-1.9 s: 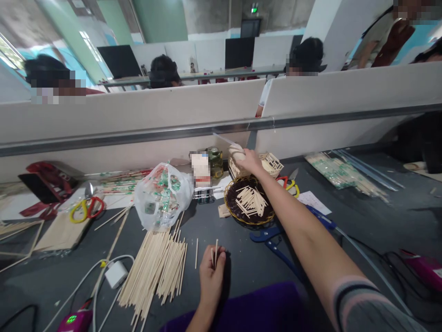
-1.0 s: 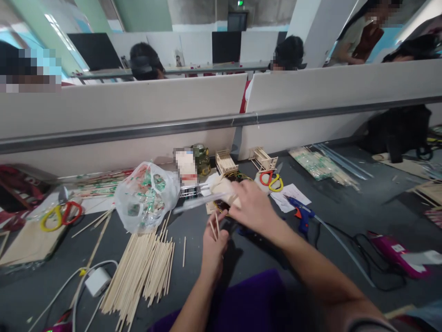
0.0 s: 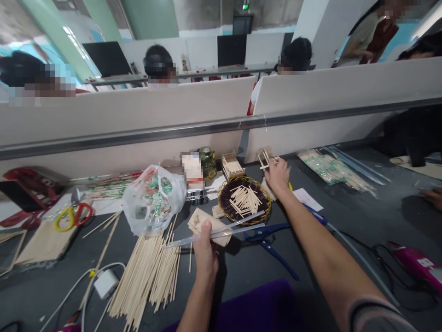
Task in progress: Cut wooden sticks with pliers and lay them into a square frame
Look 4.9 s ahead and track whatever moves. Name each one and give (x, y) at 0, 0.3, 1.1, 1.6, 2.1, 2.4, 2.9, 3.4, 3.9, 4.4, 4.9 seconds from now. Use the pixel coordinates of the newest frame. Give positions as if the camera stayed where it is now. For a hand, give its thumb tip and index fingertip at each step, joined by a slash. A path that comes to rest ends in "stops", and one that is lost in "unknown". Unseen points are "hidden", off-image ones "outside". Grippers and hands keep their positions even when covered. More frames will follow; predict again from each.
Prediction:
wooden cylinder bundled with clear glue sticks: (210, 228) (211, 228) (213, 229) (216, 229) (217, 229) (217, 224) (246, 185) (245, 188) stops
miniature bench of wooden sticks: (231, 166) (231, 166) (231, 166) (232, 167) (231, 166) (249, 156) (315, 203) (280, 228) (241, 255) (220, 249) (221, 248)
miniature chair of wooden sticks: (267, 160) (268, 161) (258, 164) (260, 166) stops
short wooden stick: hidden hidden hidden hidden hidden hidden hidden hidden hidden (170, 294) (208, 316)
short wooden stick: hidden hidden hidden hidden hidden hidden hidden hidden hidden (163, 285) (196, 311)
left hand: (208, 219)/(209, 217) (210, 220)/(209, 216) (211, 220)/(210, 216) (216, 221)/(214, 214) (218, 222)/(214, 213) (223, 217)/(217, 207) (252, 182)/(247, 188) unknown
right hand: (267, 171)/(269, 160) (263, 170)/(259, 169) (261, 175)/(256, 175) (241, 163)/(238, 163) (237, 161)/(237, 159) (257, 159)/(257, 154) (323, 213)/(316, 200) (287, 238)/(286, 227) (246, 270)/(248, 256) (217, 265)/(225, 258) (217, 331)/(213, 328)

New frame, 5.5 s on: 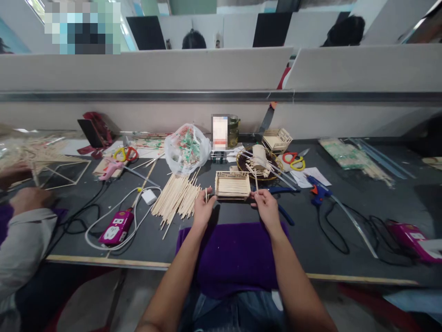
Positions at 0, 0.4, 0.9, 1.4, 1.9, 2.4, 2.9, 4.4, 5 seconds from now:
short wooden stick: (256, 183) (251, 182) (242, 185) (232, 188) (228, 185) (224, 179) stops
right hand: (254, 192)/(254, 195) (252, 191)/(251, 192) (251, 185)/(251, 184) (244, 184)/(244, 184) (240, 174)/(239, 177) (238, 169)/(235, 168) stops

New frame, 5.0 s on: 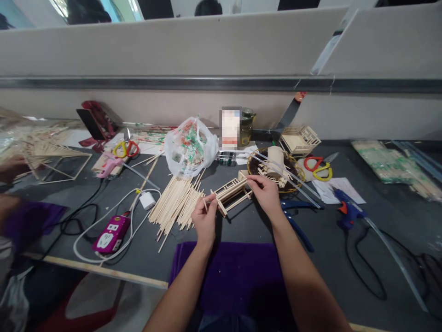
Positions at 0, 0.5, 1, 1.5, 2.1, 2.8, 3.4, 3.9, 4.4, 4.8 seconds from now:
miniature bench of wooden sticks: (233, 193) (234, 193) (233, 193) (235, 193) (231, 196) (231, 196) (233, 196) (225, 193) (189, 183) (189, 192)
short wooden stick: (233, 190) (233, 191) (233, 191) (237, 189) (213, 231) (206, 212) (235, 227) (253, 200) (239, 215) (248, 221)
short wooden stick: (205, 205) (205, 205) hidden hidden (197, 207) (197, 213) (208, 201) (197, 191) (152, 189) (144, 203)
right hand: (250, 180)/(245, 178) (249, 181)/(244, 178) (250, 181)/(244, 177) (250, 181)/(244, 178) (219, 210)/(217, 211) (218, 204)/(223, 207) (243, 203)/(242, 207) (268, 192)/(260, 187) (255, 211)/(253, 212) (209, 209)/(214, 204)

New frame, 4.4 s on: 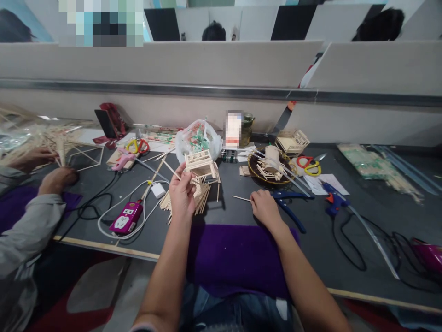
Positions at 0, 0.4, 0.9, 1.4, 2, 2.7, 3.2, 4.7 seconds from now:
miniature bench of wooden sticks: (201, 168) (202, 173) (206, 177) (214, 183) (229, 191) (226, 192) (226, 193) (223, 197)
short wooden stick: (242, 198) (252, 200) stops
short wooden stick: (172, 170) (168, 179) (172, 184) (186, 190) (205, 196) (203, 196) (202, 196) (197, 203)
short wooden stick: (218, 191) (222, 192) (227, 192) (231, 193) (229, 187) (224, 192) (228, 191) (226, 195)
left hand: (193, 172)/(187, 164) (192, 179)/(185, 170) (195, 183)/(189, 174) (205, 185)/(200, 177) (221, 193)/(217, 186) (216, 191)/(215, 188) (214, 191)/(212, 189) (208, 197)/(208, 195)
right hand: (255, 200)/(253, 201) (214, 197)/(218, 194) (223, 196)/(229, 192) (236, 197)/(237, 196) (243, 190)/(239, 191) (234, 193)/(229, 193) (243, 193)/(242, 195) (238, 197)/(237, 197)

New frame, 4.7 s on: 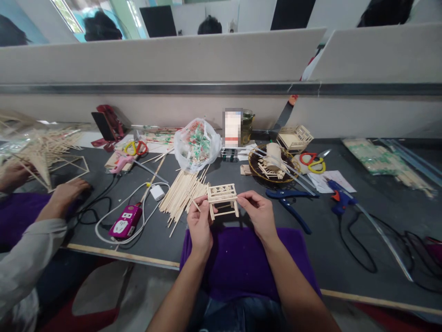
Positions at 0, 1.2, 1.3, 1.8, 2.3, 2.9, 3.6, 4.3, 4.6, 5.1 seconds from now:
miniature bench of wooden sticks: (223, 199) (224, 202) (224, 202) (224, 203) (223, 202) (221, 198) (221, 211) (272, 136) (265, 129) (263, 132)
short wooden stick: (196, 206) (196, 206) (196, 207) (196, 207) (196, 206) (199, 206) (198, 216) (222, 183) (228, 182) (233, 185)
short wooden stick: (224, 200) (225, 202) (225, 202) (224, 203) (223, 202) (212, 207) (204, 223) (228, 194) (228, 189) (232, 191)
left hand: (208, 199)/(207, 197) (208, 202)/(207, 200) (208, 202)/(207, 200) (207, 202)/(207, 201) (207, 203)/(207, 201) (206, 204)/(204, 204) (198, 204)/(201, 212) (228, 180)/(231, 188) (234, 184)/(237, 195) (238, 187)/(242, 198)
right hand: (239, 198)/(237, 198) (239, 197)/(238, 201) (239, 197)/(238, 201) (241, 198)/(238, 202) (240, 202)/(236, 201) (227, 215)/(225, 219) (228, 211)/(226, 207) (280, 132)/(278, 129) (269, 126)/(270, 125) (262, 131)/(264, 131)

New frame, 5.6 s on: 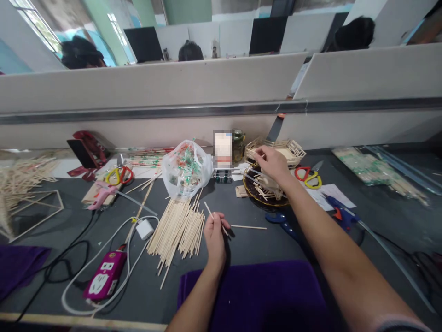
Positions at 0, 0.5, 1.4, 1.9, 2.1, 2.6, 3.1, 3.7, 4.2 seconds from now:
short wooden stick: (249, 227) (241, 227) (246, 241) (257, 230) (257, 229) (257, 224) (255, 226) (252, 230) (250, 230)
short wooden stick: (211, 212) (213, 214) (237, 220) (238, 225) (246, 233) (248, 244) stops
short wooden stick: (222, 228) (224, 232) (256, 254) (252, 247) stops
left hand: (217, 212)/(224, 217) (224, 213)/(224, 214) (246, 224)/(240, 223) (236, 227)/(238, 221) (247, 236)/(246, 230) (188, 231)/(188, 229) (181, 241)/(182, 241) (185, 240)/(185, 242) (197, 232)/(199, 230)
right hand: (256, 156)/(255, 155) (248, 228)/(248, 230) (243, 234)/(244, 229) (253, 224)/(252, 213) (255, 227)/(252, 215) (254, 221)/(258, 204) (250, 222)/(252, 209) (247, 226)/(247, 222) (248, 228)/(245, 223)

